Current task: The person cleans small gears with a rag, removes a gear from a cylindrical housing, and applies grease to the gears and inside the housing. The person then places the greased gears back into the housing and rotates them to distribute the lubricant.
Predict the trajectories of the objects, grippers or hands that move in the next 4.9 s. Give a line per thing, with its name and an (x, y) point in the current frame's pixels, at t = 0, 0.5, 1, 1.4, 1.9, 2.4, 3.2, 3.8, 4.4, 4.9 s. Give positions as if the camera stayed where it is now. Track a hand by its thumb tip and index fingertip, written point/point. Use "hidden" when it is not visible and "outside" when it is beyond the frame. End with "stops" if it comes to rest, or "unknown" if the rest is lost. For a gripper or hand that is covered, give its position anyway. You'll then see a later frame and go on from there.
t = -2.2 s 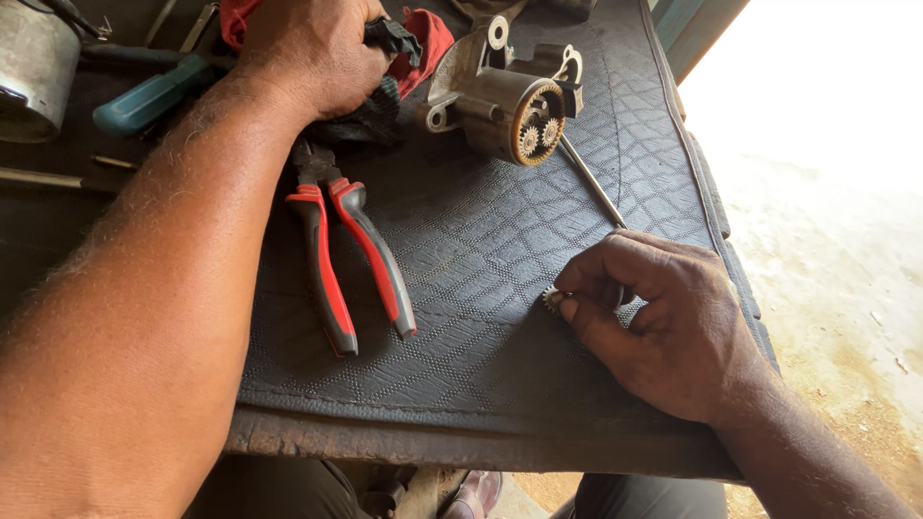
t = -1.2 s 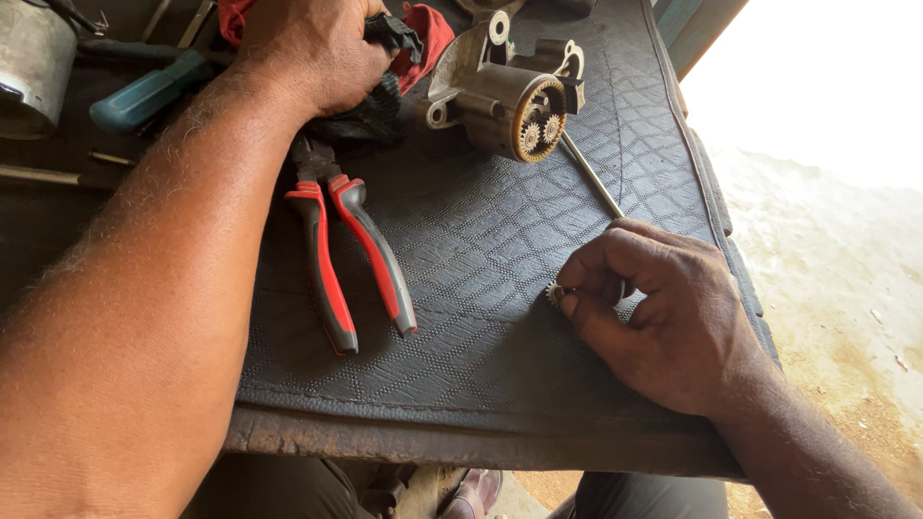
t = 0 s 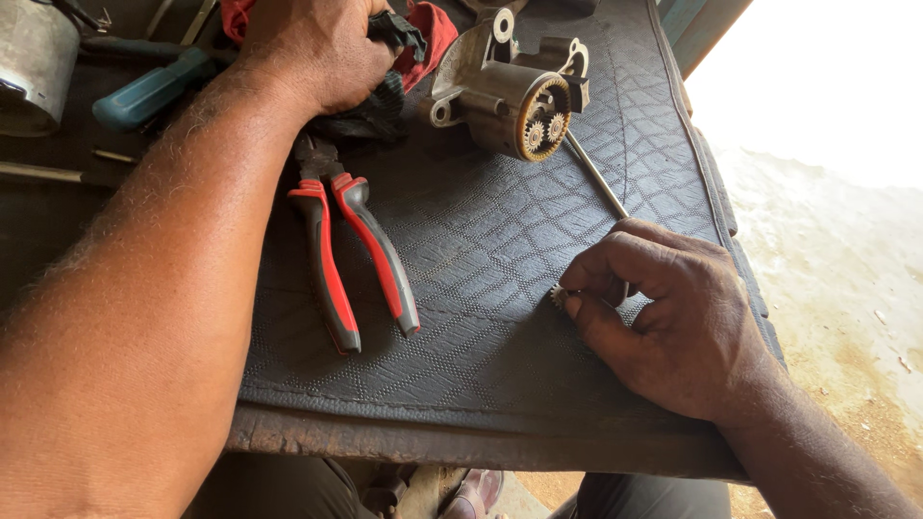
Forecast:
small metal gear: (560, 296) (561, 299) (566, 297) (566, 298) (563, 299) (563, 301) (572, 265) (524, 102) (508, 84) (513, 93)
dark patterned rag: (384, 87) (384, 88) (385, 88) (387, 90) (387, 90) (387, 90) (371, 109) hidden hidden hidden
left hand: (384, 49)/(389, 21) (382, 43)/(382, 23) (379, 44)/(378, 25) (379, 50)/(381, 30) (388, 43)/(383, 27) (374, 57)/(379, 23) (376, 30)/outside (491, 91)/(504, 99) (485, 97)/(482, 86) (490, 113)/(489, 102)
right hand: (579, 302)/(578, 288) (580, 306)/(577, 294) (593, 274)/(589, 266) (575, 291)/(577, 280) (567, 297)/(575, 284) (556, 293)/(573, 276) (566, 269)/(561, 245) (539, 128)/(534, 99) (499, 127)/(507, 92) (497, 134)/(504, 106)

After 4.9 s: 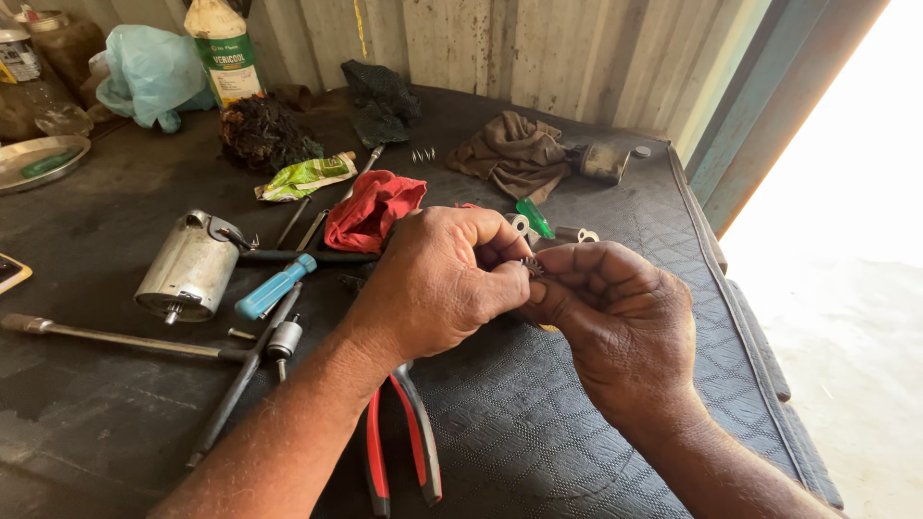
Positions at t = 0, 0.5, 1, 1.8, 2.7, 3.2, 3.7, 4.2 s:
small metal gear: (532, 267) (554, 260) (550, 258) (549, 261) (495, 429) stops
green-handled screwdriver: (534, 218) (534, 218) (534, 218) (534, 218) (534, 218) (606, 261) (648, 259) (616, 333)
left hand: (519, 278)/(521, 267) (541, 266)/(555, 230) (534, 248)/(545, 247) (545, 250)/(549, 266) (500, 194)/(502, 199) (514, 229)/(510, 227) (528, 249)/(524, 238) (430, 144)/(421, 158)
right hand: (531, 291)/(537, 266) (581, 258)/(563, 242) (564, 268)/(564, 243) (564, 277)/(563, 260) (621, 295)/(642, 291) (639, 288)/(650, 277) (774, 219)/(755, 200) (644, 273)/(638, 269)

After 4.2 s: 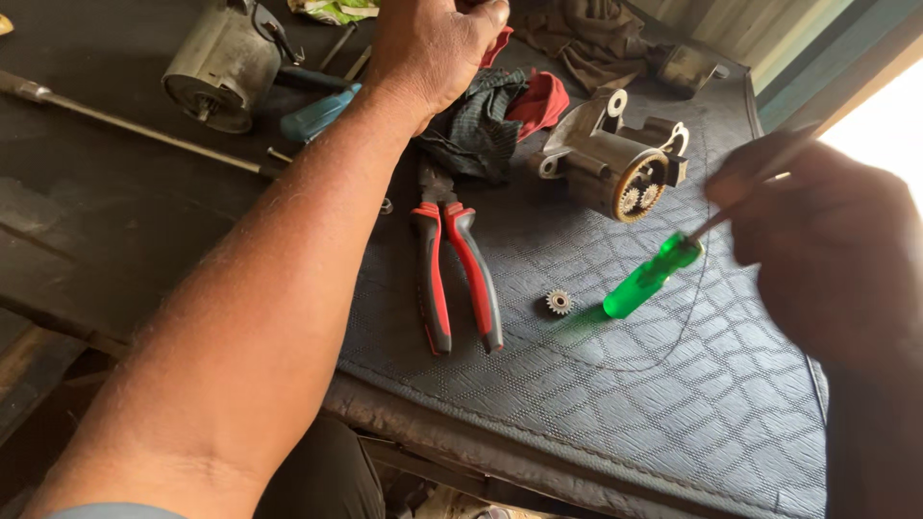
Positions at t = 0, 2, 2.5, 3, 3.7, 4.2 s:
green-handled screwdriver: (699, 234) (628, 230) (648, 202) (643, 201) (740, 177) (647, 209)
right hand: (707, 194)/(701, 189) (638, 202)/(634, 202) (623, 213)/(619, 210) (621, 216)/(616, 209) (734, 157)/(714, 157) (643, 204)/(654, 205)

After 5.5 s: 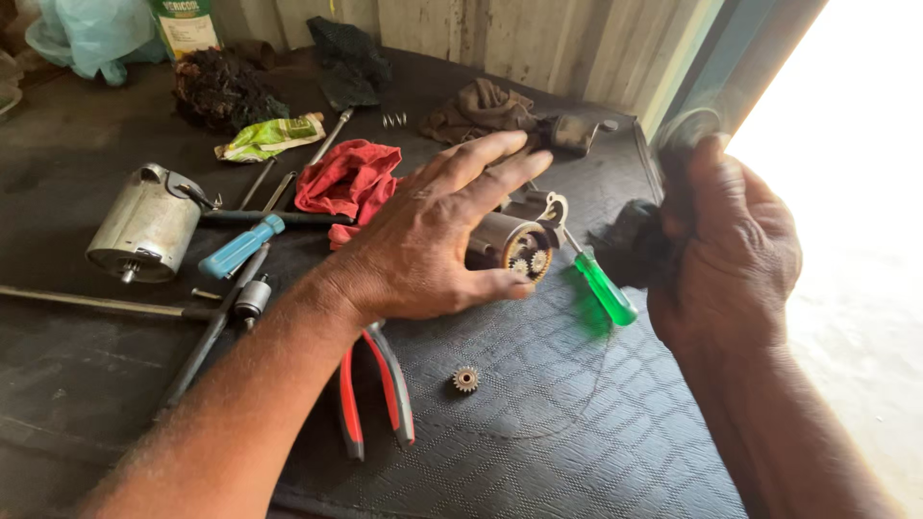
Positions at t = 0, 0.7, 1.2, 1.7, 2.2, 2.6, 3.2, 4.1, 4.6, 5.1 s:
small metal gear: (466, 379) (466, 379) (467, 380) (552, 243) (534, 246) (532, 242) (537, 239) stops
dark patterned rag: (649, 231) (438, 154) hidden hidden hidden hidden hidden hidden hidden hidden
left hand: (531, 296)/(543, 155) (466, 144)/(472, 116) (500, 217)/(456, 219) (486, 208)/(457, 225) stops
right hand: (719, 149)/(685, 163) (531, 257)/(534, 245) (478, 400)/(474, 373) (560, 255)/(571, 241) (539, 255)/(551, 239) (538, 252)/(555, 241) (564, 275)/(554, 250) (561, 272)/(555, 250) (558, 281)/(550, 269) (550, 282)/(540, 265)

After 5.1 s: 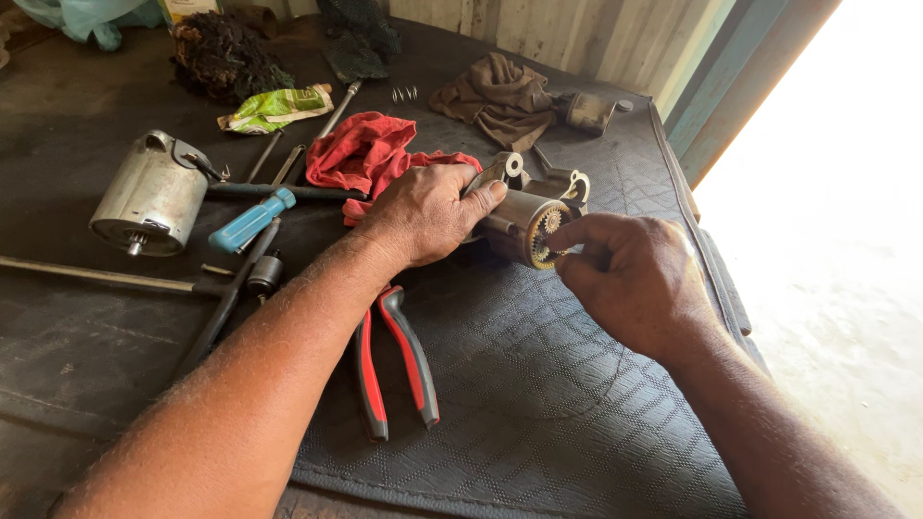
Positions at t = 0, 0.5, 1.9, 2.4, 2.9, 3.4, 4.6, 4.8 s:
right hand: (564, 265)/(554, 247) (586, 253)/(582, 241) (583, 260)/(571, 240) (583, 254)/(572, 237) (579, 260)/(571, 249) (578, 270)/(572, 257) (596, 260)/(567, 233) (583, 263)/(568, 237)

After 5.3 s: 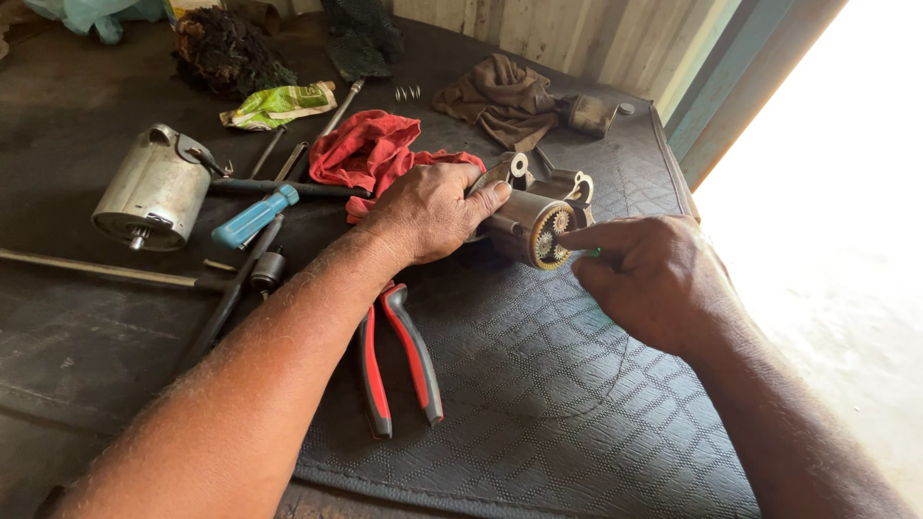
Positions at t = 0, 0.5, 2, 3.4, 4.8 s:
small metal gear: (561, 222) (561, 221) (514, 230) (543, 234) (543, 234)
dark patterned rag: hidden hidden hidden (722, 190) (619, 263)
cylindrical metal gear housing: (532, 222) (531, 222) (505, 219) (511, 226) (511, 226)
left hand: (506, 190)/(474, 206) (507, 189)/(476, 205) (458, 226)/(466, 198) (412, 56)/outside (323, 86)/(282, 59)
right hand: (579, 272)/(568, 244) (569, 271)/(563, 244) (539, 247)/(571, 189) (720, 168)/(712, 143) (618, 218)/(615, 212)

